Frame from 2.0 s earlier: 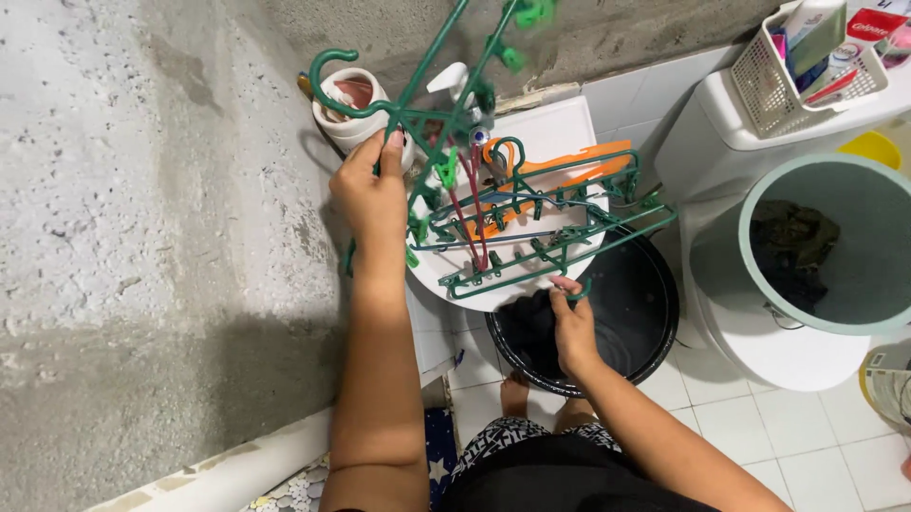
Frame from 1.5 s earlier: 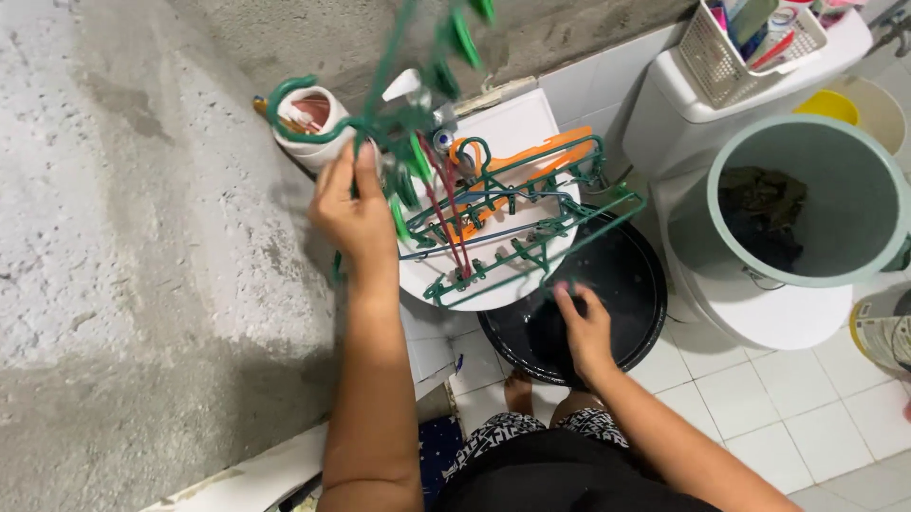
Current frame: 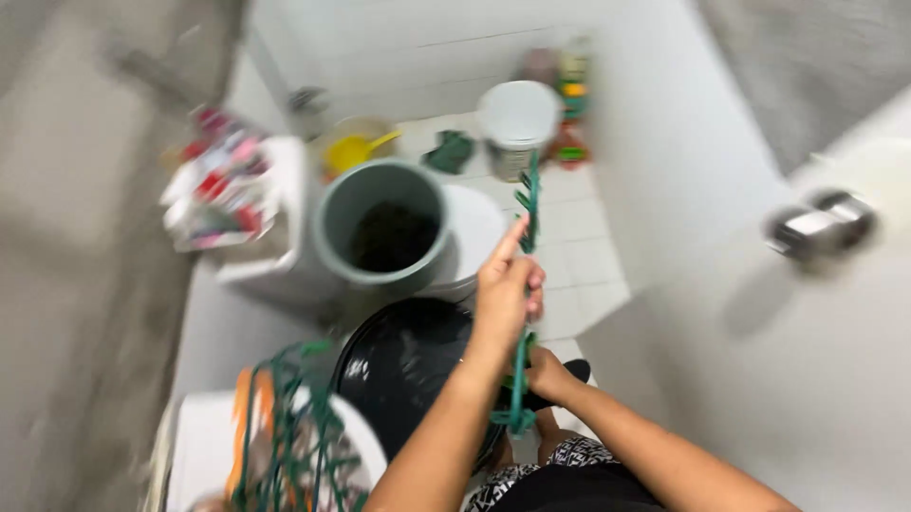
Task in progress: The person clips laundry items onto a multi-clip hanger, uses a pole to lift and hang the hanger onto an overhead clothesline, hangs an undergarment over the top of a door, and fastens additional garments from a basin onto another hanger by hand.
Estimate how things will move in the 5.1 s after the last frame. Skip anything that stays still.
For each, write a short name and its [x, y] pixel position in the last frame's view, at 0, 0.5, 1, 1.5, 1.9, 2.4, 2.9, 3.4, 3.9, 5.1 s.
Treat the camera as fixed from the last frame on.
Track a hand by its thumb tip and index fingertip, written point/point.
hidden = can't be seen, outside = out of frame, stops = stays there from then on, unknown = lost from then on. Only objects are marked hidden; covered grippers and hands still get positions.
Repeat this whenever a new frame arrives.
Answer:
green clip hanger: [527, 292] [759, 352] [811, 313] [767, 278] [767, 278] [767, 278] [767, 278] [768, 288] [750, 280] [751, 271]
black cap: [558, 381] [580, 400] [607, 365] [655, 338] [616, 329] [598, 350] [640, 353] [654, 348] [658, 347] [659, 325]
left hand: [535, 263]/[530, 214] [787, 347]/[818, 308] [852, 300]/[815, 269] [687, 267]/[675, 263] [604, 309]/[594, 294] [592, 324]/[603, 303] [694, 290]/[706, 280] [727, 293]/[727, 290] [719, 293]/[713, 277] [682, 299]/[689, 270]
right hand: [505, 369]/[505, 361] [581, 400]/[580, 382] [631, 376]/[642, 354] [689, 332]/[679, 296] [671, 320]/[656, 290] [636, 327]/[634, 319] [677, 327]/[681, 318] [703, 324]/[708, 318] [723, 328]/[729, 331] [708, 322]/[699, 314]

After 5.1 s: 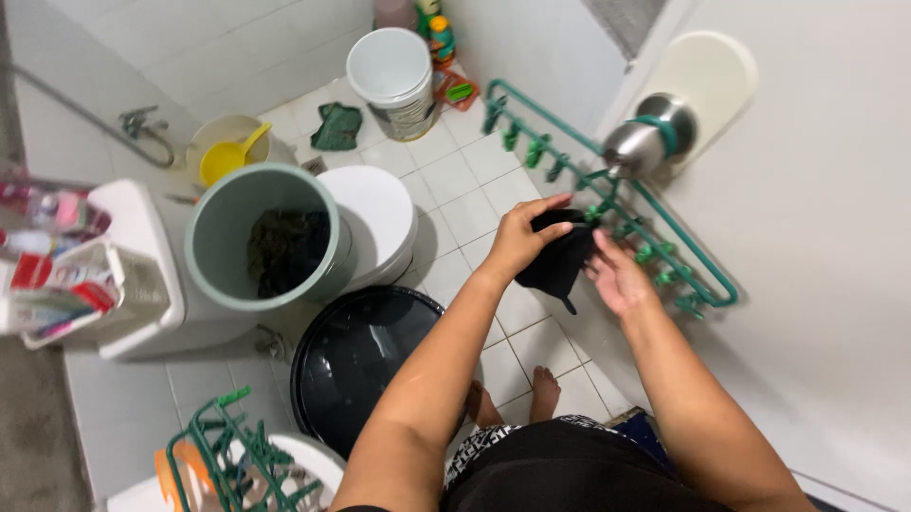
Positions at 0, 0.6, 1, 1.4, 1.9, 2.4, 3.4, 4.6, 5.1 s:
olive bucket hat: [279, 242] [279, 242] [279, 242] [275, 237] [260, 254] [183, 154] [307, 312] [424, 373] [428, 371]
left hand: [566, 228]/[566, 198] [349, 262]/[347, 252] [303, 280]/[302, 280] [290, 258]/[283, 258] [266, 228]/[265, 235] [194, 177]/[185, 179] [246, 307]/[274, 280] [449, 367]/[453, 356] [427, 332]/[424, 327]
right hand: [603, 237]/[596, 230] [488, 299]/[489, 303] [399, 242]/[399, 235] [396, 223]/[394, 221] [386, 209]/[384, 209] [227, 207]/[217, 135] [338, 263]/[335, 253] [363, 388]/[359, 380] [352, 391]/[330, 387]

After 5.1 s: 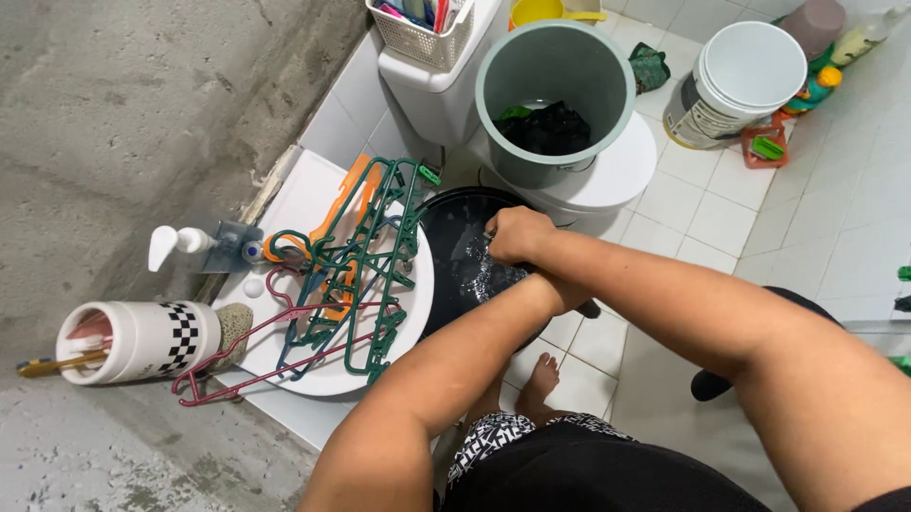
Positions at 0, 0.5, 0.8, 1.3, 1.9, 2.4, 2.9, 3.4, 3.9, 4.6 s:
olive bucket hat: [576, 302] [570, 269] [593, 189] [635, 216] [676, 270] [692, 213] [699, 217] [683, 266] [631, 304] [696, 217]
left hand: [588, 278]/[588, 272] [579, 298]/[584, 294] [550, 188]/[539, 152] [637, 191]/[618, 154] [652, 210]/[674, 151] [612, 193]/[649, 199] [592, 199]/[604, 205] [668, 217]/[682, 198] [682, 252]/[680, 247] [686, 158]/[687, 146]
right hand: [507, 252]/[489, 233] [539, 220]/[534, 210] [726, 170]/[669, 177] [652, 206]/[669, 183] [717, 202]/[718, 195] [835, 164]/[790, 149] [739, 170]/[703, 159] [664, 202]/[630, 204] [636, 252]/[609, 263] [766, 199]/[766, 192]

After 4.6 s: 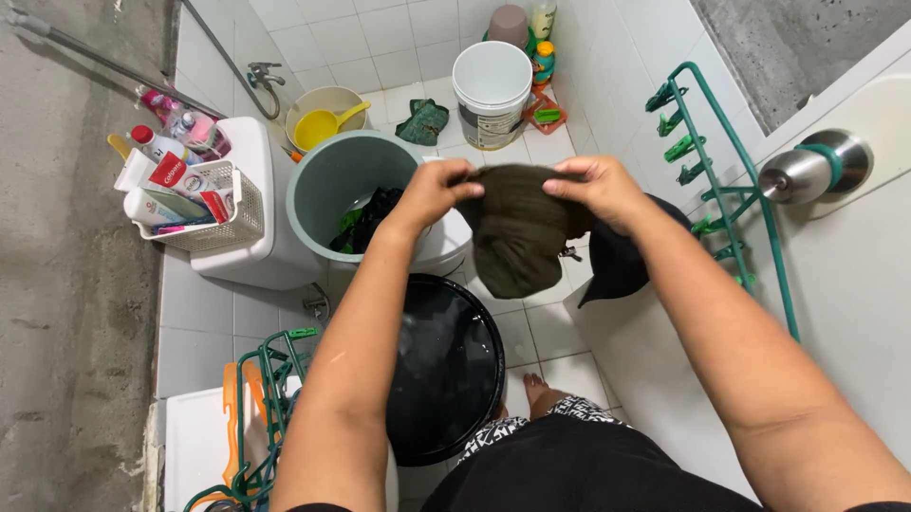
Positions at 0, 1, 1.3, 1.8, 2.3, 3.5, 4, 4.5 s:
green clip hanger: [736, 213] [736, 213] [736, 213] [757, 239] [765, 241] [769, 252] [771, 275] [778, 278]
olive bucket hat: [520, 228] [519, 212] [569, 208] [588, 197] [593, 217] [602, 204] [610, 218] [617, 235]
left hand: [481, 194]/[475, 184] [501, 179]/[498, 170] [586, 131]/[606, 106] [622, 158]/[642, 139] [620, 175]/[625, 158] [624, 173]/[627, 153] [661, 187]/[656, 185] [652, 193]/[657, 195]
right hand: [550, 187]/[547, 181] [551, 199]/[551, 190] [567, 194]/[562, 185] [611, 189]/[613, 180] [615, 208]/[618, 201] [631, 213]/[639, 213] [637, 226]/[632, 219] [639, 230]/[643, 227]

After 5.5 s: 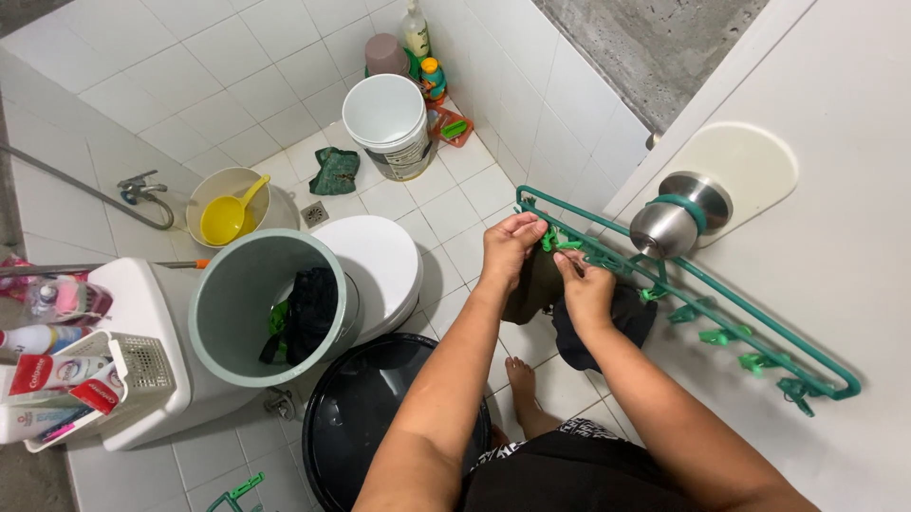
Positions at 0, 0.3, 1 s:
green clip hanger: [680, 289] [677, 290] [650, 256]
left hand: [543, 225]/[541, 219] [546, 232]/[543, 218] [398, 339]/[398, 331]
right hand: [558, 257]/[559, 254] [562, 250]/[566, 245] [472, 363]/[472, 314]

